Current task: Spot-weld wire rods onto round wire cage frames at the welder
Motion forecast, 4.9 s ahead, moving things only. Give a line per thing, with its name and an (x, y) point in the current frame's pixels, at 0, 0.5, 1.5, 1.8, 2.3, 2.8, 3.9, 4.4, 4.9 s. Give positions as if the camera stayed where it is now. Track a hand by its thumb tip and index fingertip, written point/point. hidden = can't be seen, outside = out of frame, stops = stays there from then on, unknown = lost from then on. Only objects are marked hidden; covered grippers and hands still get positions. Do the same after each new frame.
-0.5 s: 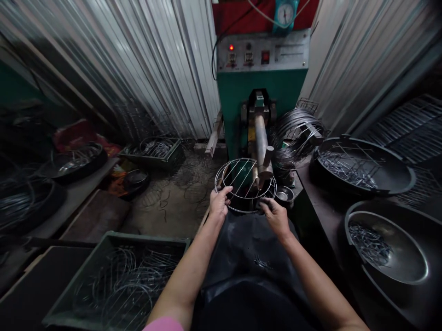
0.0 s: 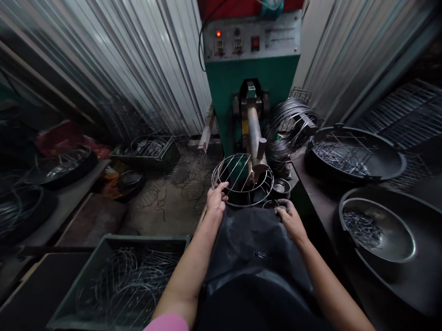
bunch of short wire rods: (280, 208) (275, 196) (260, 192) (259, 189) (286, 226) (288, 218) (261, 194) (259, 197) (260, 192)
left hand: (228, 183)/(219, 186) (229, 183)/(220, 187) (228, 179)/(219, 181) (230, 177)/(222, 181) (221, 165)/(215, 173) (220, 171)/(214, 174) (222, 177)/(212, 184) (223, 178)/(213, 184) (224, 175)/(216, 180)
right hand: (277, 207)/(276, 202) (274, 197)/(273, 195) (257, 191)/(256, 193) (257, 188)/(256, 189) (287, 221)/(284, 218) (284, 213)/(281, 211) (260, 195)/(258, 195) (258, 197)/(256, 198) (258, 191)/(256, 191)

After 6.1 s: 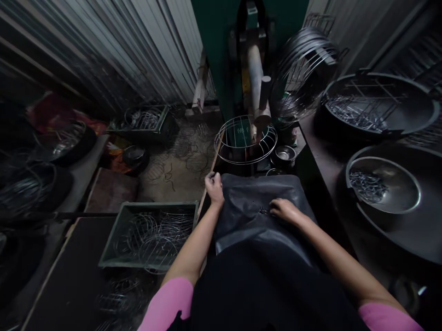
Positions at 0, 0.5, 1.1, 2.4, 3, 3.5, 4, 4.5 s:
bunch of short wire rods: (267, 211) (259, 210) (264, 212) (285, 195) (271, 198) (268, 199) (282, 193) (298, 191)
right hand: (273, 208)/(270, 206) (266, 212)/(262, 213) (264, 213)/(263, 212) (281, 198)/(279, 199) (269, 200)/(270, 202) (268, 201)/(267, 203) (284, 196)/(282, 197) (298, 190)/(299, 188)

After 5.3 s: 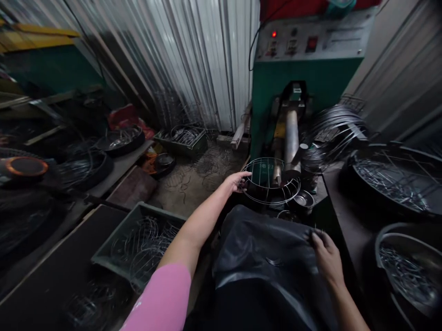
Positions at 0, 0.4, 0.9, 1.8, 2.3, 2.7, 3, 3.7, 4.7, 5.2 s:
bunch of short wire rods: (313, 235) (280, 202) (281, 202) (284, 201) (284, 199) (284, 195) (305, 225) (304, 230) (284, 199) (295, 201)
right hand: (310, 232)/(307, 229) (277, 201)/(274, 202) (281, 200)/(278, 200) (282, 200)/(278, 200) (283, 199)/(280, 199) (283, 195)/(280, 195) (306, 222)/(301, 218) (303, 226)/(299, 222) (282, 197)/(279, 197) (294, 201)/(290, 197)

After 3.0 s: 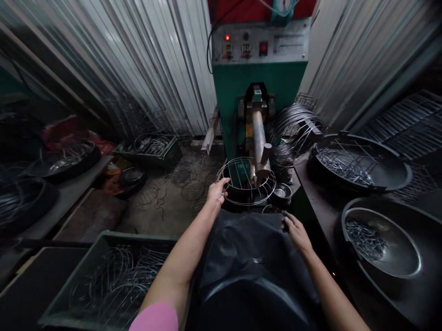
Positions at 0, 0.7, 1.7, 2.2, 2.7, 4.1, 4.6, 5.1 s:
bunch of short wire rods: (285, 218) (284, 224) (261, 198) (271, 198) (289, 235) (260, 198) (263, 196) (277, 243)
left hand: (230, 179)/(222, 183) (227, 180)/(220, 182) (234, 180)/(224, 181) (235, 179)/(226, 183) (230, 176)/(224, 183) (234, 183)/(223, 187) (234, 179)/(225, 185) (219, 200)/(219, 201)
right hand: (284, 216)/(280, 213) (282, 221)/(278, 217) (259, 197)/(257, 197) (270, 198)/(267, 195) (289, 231)/(285, 229) (259, 198)/(256, 197) (263, 198)/(261, 194) (275, 247)/(272, 243)

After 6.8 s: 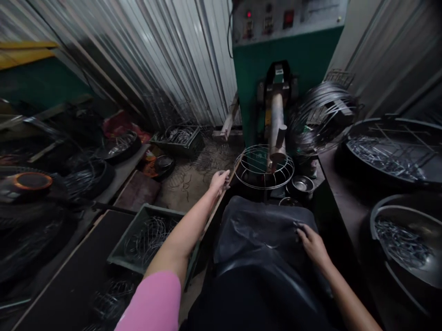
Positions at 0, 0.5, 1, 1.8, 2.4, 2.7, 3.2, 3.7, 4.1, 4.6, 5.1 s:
bunch of short wire rods: (298, 228) (295, 233) (297, 229) (297, 221) (273, 186) (274, 186) (274, 186) (276, 181) (277, 180) (297, 217) (302, 220)
right hand: (296, 230)/(293, 228) (294, 237)/(290, 231) (296, 231)/(295, 232) (294, 218)/(294, 219) (271, 185)/(270, 187) (272, 185)/(271, 187) (272, 186)/(271, 187) (274, 180)/(273, 182) (274, 179)/(273, 180) (296, 213)/(292, 210) (301, 221)/(301, 218)

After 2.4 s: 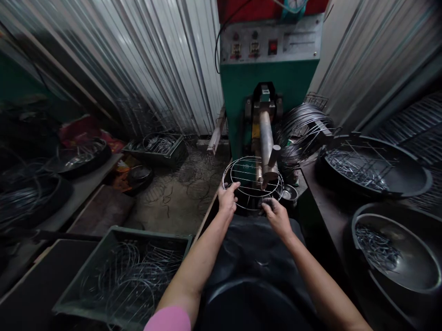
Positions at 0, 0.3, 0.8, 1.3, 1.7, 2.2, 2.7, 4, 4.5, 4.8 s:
bunch of short wire rods: (265, 203) (266, 203) (266, 204) (268, 199) (268, 197) (288, 232) (292, 235) (268, 199) (274, 198) (292, 233)
left hand: (240, 181)/(230, 184) (240, 181)/(229, 183) (239, 183)/(229, 187) (240, 180)/(232, 184) (239, 180)/(231, 185) (239, 181)/(231, 186) (230, 179)/(228, 188) (235, 179)/(228, 182) (236, 177)/(230, 183) (235, 172)/(229, 178)
right hand: (263, 203)/(262, 205) (264, 203)/(263, 204) (264, 203)/(263, 205) (266, 198)/(265, 199) (266, 196)/(264, 197) (287, 228)/(283, 224) (292, 236)/(291, 232) (265, 199)/(263, 199) (275, 198)/(272, 196) (290, 227)/(287, 226)

